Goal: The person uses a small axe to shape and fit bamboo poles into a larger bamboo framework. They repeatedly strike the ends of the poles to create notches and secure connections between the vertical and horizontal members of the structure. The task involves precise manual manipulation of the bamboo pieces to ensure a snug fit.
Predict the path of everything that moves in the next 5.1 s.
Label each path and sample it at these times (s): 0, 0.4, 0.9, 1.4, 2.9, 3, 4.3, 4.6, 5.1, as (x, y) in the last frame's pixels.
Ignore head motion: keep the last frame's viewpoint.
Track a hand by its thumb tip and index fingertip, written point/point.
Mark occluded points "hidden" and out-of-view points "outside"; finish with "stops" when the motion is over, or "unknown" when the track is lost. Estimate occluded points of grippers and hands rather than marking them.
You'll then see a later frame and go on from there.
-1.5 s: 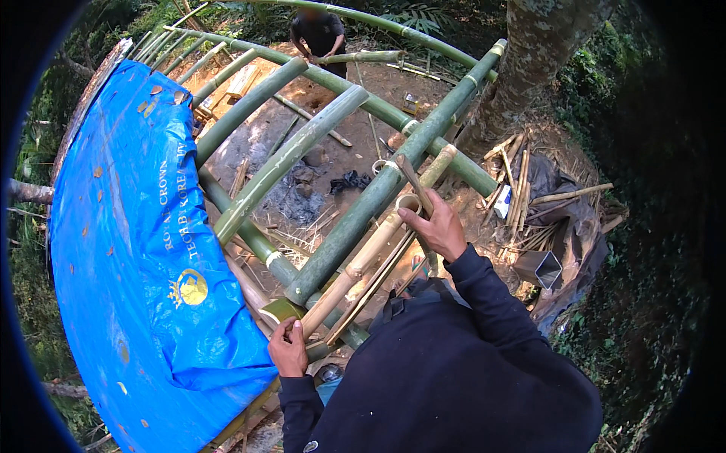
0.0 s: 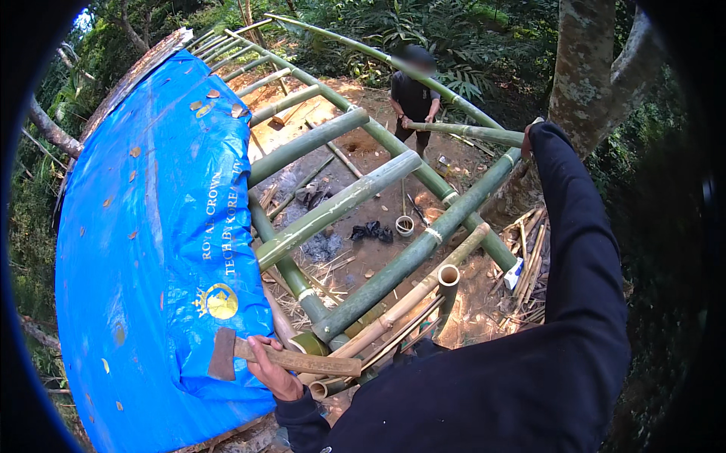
small axe with wooden handle: (278, 358) (295, 343) (324, 334) (329, 329) (489, 250) (498, 256) (511, 342) (446, 325) (194, 440)
long green bamboo pole: (467, 131) (492, 163) (510, 207) (502, 215) (505, 244) (508, 246) (508, 227) (561, 228) (467, 390)
left hand: (245, 341)/(263, 348) (276, 317)/(288, 324) (313, 302)/(320, 310) (326, 298)/(332, 309) (503, 219)/(501, 226) (510, 223)/(509, 232) (523, 352)/(517, 329) (484, 320)/(481, 305) unknown
right hand: (525, 158)/(530, 144) (573, 236)/(582, 212) (563, 344)/(579, 324) (532, 378)/(551, 367) (505, 417)/(511, 407) (506, 426)/(514, 415) (505, 240)/(507, 222) (545, 207)/(550, 182) (461, 134)/(459, 50)

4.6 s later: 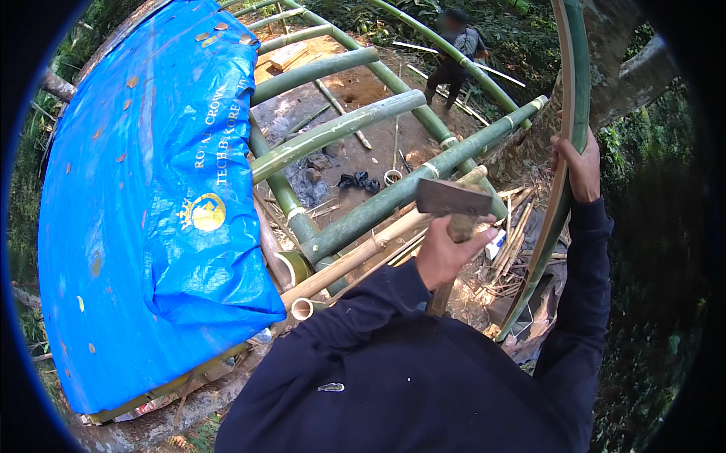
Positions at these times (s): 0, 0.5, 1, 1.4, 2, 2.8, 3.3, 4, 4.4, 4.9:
small axe with wooden handle: (454, 236) (159, 350) hidden (117, 328) (188, 236) (222, 183) (209, 243) (204, 264) (210, 260) (201, 208)
long green bamboo pole: (575, 125) (535, 27) (267, 52) (341, 72) (365, 79) (369, 72) (357, 75) (379, 99) (364, 103) (382, 95)
right hand: (554, 139)/(559, 122) (494, 28)/outside (382, 56)/(356, 13) (385, 73)/(367, 50) (407, 83)/(395, 68) (300, 126)/(269, 93) (356, 91)/(334, 72) (369, 118)/(350, 106) (359, 115)/(344, 106) (352, 124)/(334, 112)

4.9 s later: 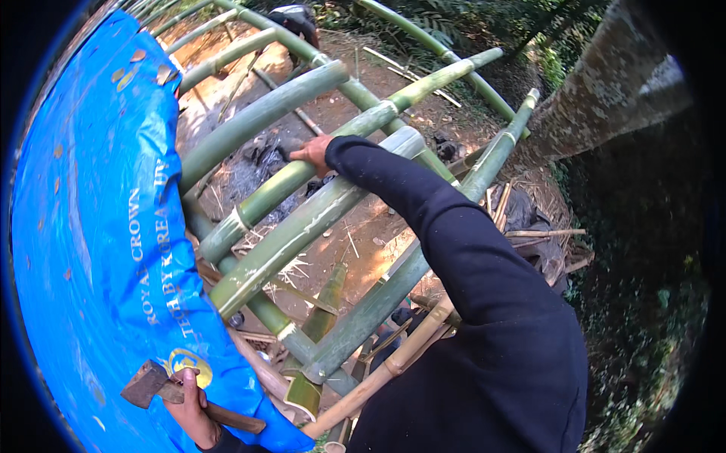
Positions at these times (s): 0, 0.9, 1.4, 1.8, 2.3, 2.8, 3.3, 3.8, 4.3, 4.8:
small axe with wooden handle: (187, 400) (235, 197) (229, 205) (225, 207) (229, 209) (221, 213) (222, 215) (177, 193) (150, 363) (184, 426)
long green bamboo pole: (357, 129) (386, 118) (386, 117) (382, 117) (382, 118) (387, 114) (386, 115) (354, 142) (346, 137) (317, 156)
left hand: (183, 372)/(186, 373) (252, 212)/(225, 206) (249, 224)/(219, 216) (247, 229)/(215, 223) (249, 230)/(216, 226) (241, 230)/(211, 227) (246, 231)/(213, 227) (208, 182)/(191, 199) (125, 280)/(133, 293) (183, 401)/(192, 405)
right hand: (322, 176)/(295, 159) (319, 179)/(296, 148) (408, 101)/(413, 116) (395, 101)/(398, 105) (395, 99)/(402, 103) (395, 97)/(401, 101) (394, 100)/(404, 104) (405, 95)/(408, 100) (412, 85)/(425, 70) (298, 189)/(266, 157)

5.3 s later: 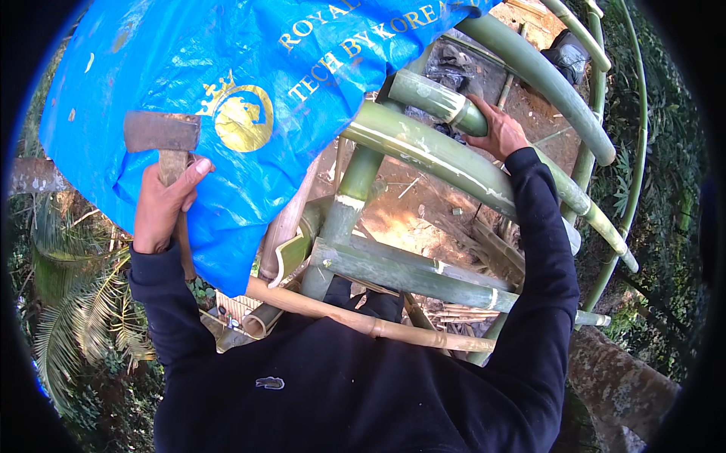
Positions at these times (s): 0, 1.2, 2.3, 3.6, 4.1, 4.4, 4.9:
small axe with wooden handle: (172, 181) (179, 185) (184, 183) (190, 177) (187, 177) (189, 173) (184, 177)
long green bamboo pole: (535, 159) (543, 162) (545, 162) (545, 163) (546, 162) (543, 159) (550, 164)
left hand: (206, 162)/(205, 172) (211, 165)/(210, 176) (216, 163)/(212, 173) (222, 159)/(217, 170) (220, 161)/(214, 173) stops

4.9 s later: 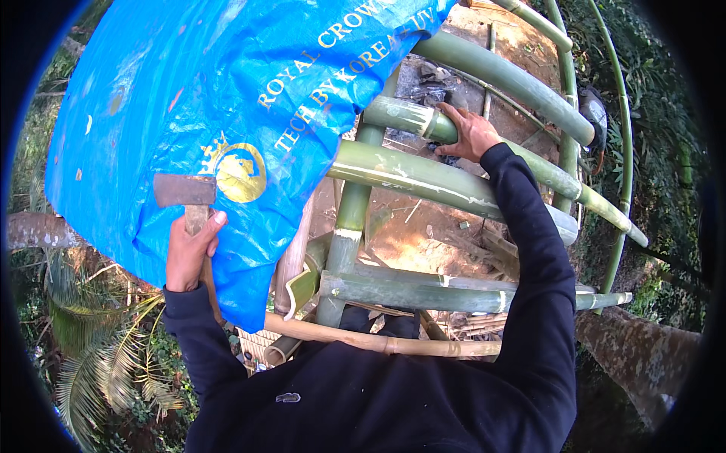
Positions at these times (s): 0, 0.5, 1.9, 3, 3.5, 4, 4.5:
small axe with wooden handle: (197, 229) (410, 172) (467, 80) (416, 77) (418, 94) (412, 93) (406, 98)
long green bamboo pole: (526, 160) (535, 181) (502, 152) (500, 153) (500, 153) (494, 150) (491, 150)
left hand: (222, 213)/(219, 225) (458, 144)/(453, 165) (486, 167)/(485, 134) (486, 176)/(481, 146) (486, 163)/(485, 145) (489, 152)/(493, 139) (489, 154)/(494, 135)
right hand: (442, 150)/(442, 103) (414, 255)/(420, 209) (479, 105)/(479, 91) (442, 91)/(440, 82) (438, 104)/(439, 96) (427, 107)/(422, 100) (422, 109)/(420, 102)

